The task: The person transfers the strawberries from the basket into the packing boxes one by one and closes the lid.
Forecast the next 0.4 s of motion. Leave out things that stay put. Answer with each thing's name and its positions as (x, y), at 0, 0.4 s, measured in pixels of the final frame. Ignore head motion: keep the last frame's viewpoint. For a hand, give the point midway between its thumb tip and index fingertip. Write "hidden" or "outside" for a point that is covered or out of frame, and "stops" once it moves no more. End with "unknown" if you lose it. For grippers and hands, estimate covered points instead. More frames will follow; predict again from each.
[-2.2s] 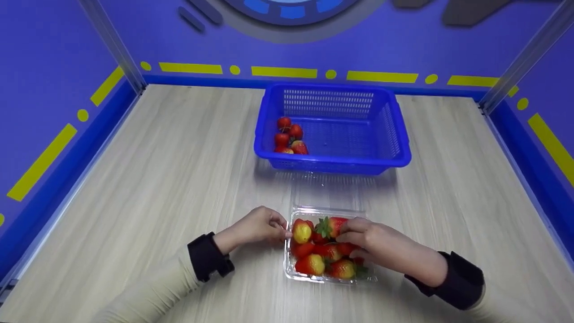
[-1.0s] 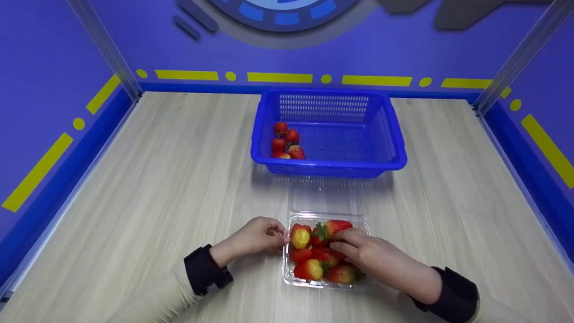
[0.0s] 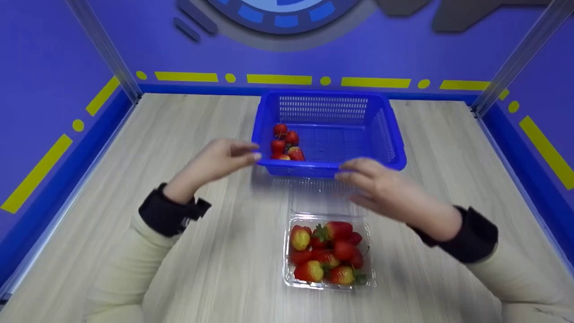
left hand: (264, 157) (262, 112)
right hand: (342, 193) (336, 126)

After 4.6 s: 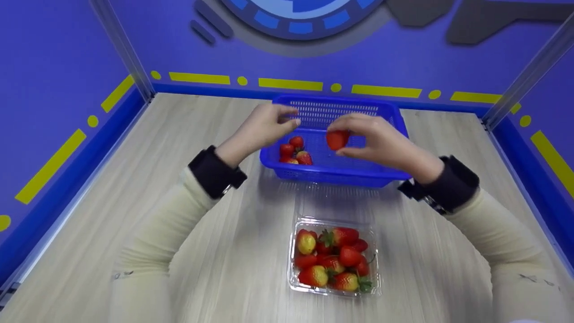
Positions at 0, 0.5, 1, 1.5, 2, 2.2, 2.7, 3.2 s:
small round red fruit: (337, 139) (335, 218) (326, 253) stops
left hand: (302, 121) (296, 190) (291, 235) (297, 251) (298, 251) (296, 251) (280, 212) (266, 111)
right hand: (334, 148) (333, 226) (325, 259) (324, 264) (325, 266) (327, 266) (337, 248) (344, 120)

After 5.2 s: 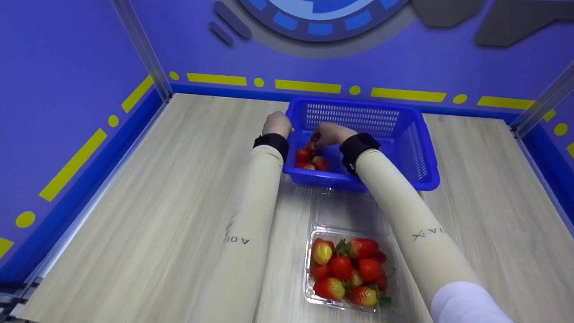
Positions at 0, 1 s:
small round red fruit: (312, 147) (338, 116)
right hand: (316, 150) (338, 123)

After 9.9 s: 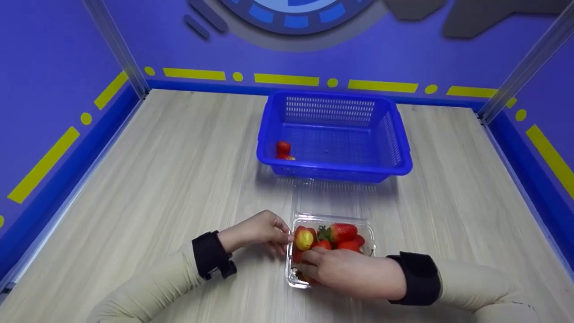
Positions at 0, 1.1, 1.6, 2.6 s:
left hand: (295, 246) (296, 245) (295, 245) (266, 97)
right hand: (311, 274) (315, 270) (316, 271) (316, 99)

